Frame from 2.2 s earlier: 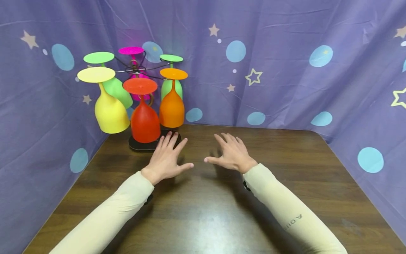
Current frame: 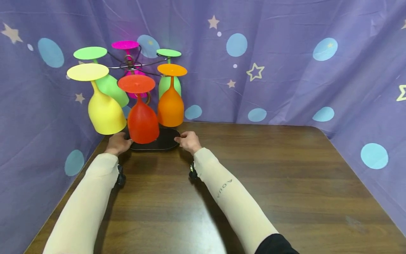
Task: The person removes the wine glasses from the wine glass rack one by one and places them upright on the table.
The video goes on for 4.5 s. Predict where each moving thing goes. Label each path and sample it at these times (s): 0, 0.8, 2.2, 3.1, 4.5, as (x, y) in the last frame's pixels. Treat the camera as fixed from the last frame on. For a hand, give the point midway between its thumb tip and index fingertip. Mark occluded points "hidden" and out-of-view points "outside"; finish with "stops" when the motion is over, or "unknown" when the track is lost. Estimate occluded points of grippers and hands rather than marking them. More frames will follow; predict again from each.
metal wine glass rack with black oval base: (145, 115) (145, 115) (155, 118) (167, 118) (192, 121)
red plastic wine glass: (142, 115) (142, 115) (159, 118) (173, 121) (204, 125)
orange plastic wine glass: (171, 101) (171, 101) (185, 103) (198, 105) (228, 108)
left hand: (124, 138) (126, 139) (135, 141) (145, 140) (167, 145)
right hand: (172, 138) (173, 141) (183, 143) (193, 144) (214, 148)

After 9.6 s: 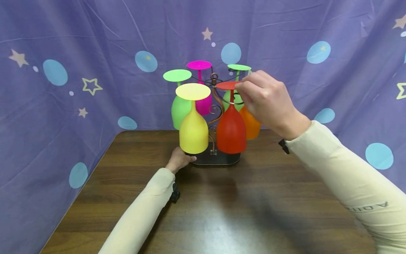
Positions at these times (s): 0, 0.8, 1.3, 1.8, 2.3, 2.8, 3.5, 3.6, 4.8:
red plastic wine glass: (232, 122) (248, 128) (253, 146) (248, 163) (237, 171) (226, 175) (202, 179) (196, 179) (155, 150)
left hand: (188, 153) (188, 153) (204, 170) (230, 184) (219, 177) (207, 179) (180, 188) (173, 188) (140, 156)
right hand: (234, 88) (267, 95) (281, 121) (278, 143) (269, 159) (258, 166) (238, 160) (236, 158) (232, 155)

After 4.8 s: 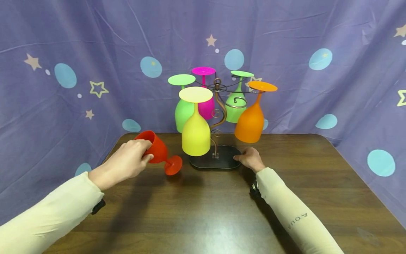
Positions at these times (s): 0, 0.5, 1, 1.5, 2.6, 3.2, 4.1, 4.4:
red plastic wine glass: (158, 152) (142, 138) (132, 134) (131, 134) (128, 136) stops
left hand: (144, 157) (133, 142) (125, 137) (126, 133) (127, 130) (150, 134) (181, 155) (185, 158)

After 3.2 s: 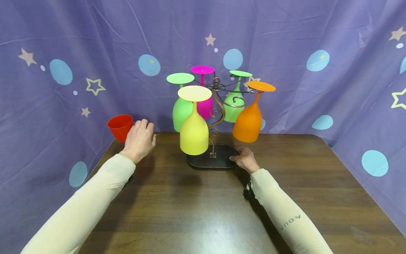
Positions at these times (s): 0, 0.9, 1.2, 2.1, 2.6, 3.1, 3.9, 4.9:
left hand: (148, 133) (179, 154) (183, 157) stops
right hand: (229, 156) (229, 156) (230, 155) (233, 154) (259, 132) (274, 93) (257, 90) (259, 86)

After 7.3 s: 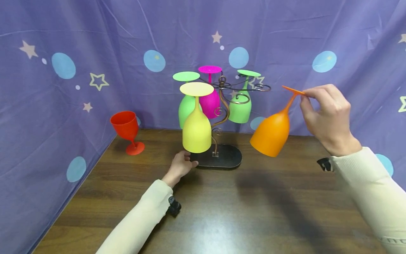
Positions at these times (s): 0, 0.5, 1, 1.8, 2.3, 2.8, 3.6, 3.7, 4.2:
orange plastic wine glass: (276, 126) (265, 140) (252, 151) (240, 157) (232, 165) (217, 172) (188, 172) (183, 171) (168, 162)
left hand: (189, 159) (214, 169) (234, 178) (226, 176) (212, 182) (195, 186) (171, 181) (168, 180) (154, 168)
right hand: (299, 93) (289, 111) (277, 127) (266, 140) (262, 141) (251, 147) (241, 149) (241, 149) (239, 151)

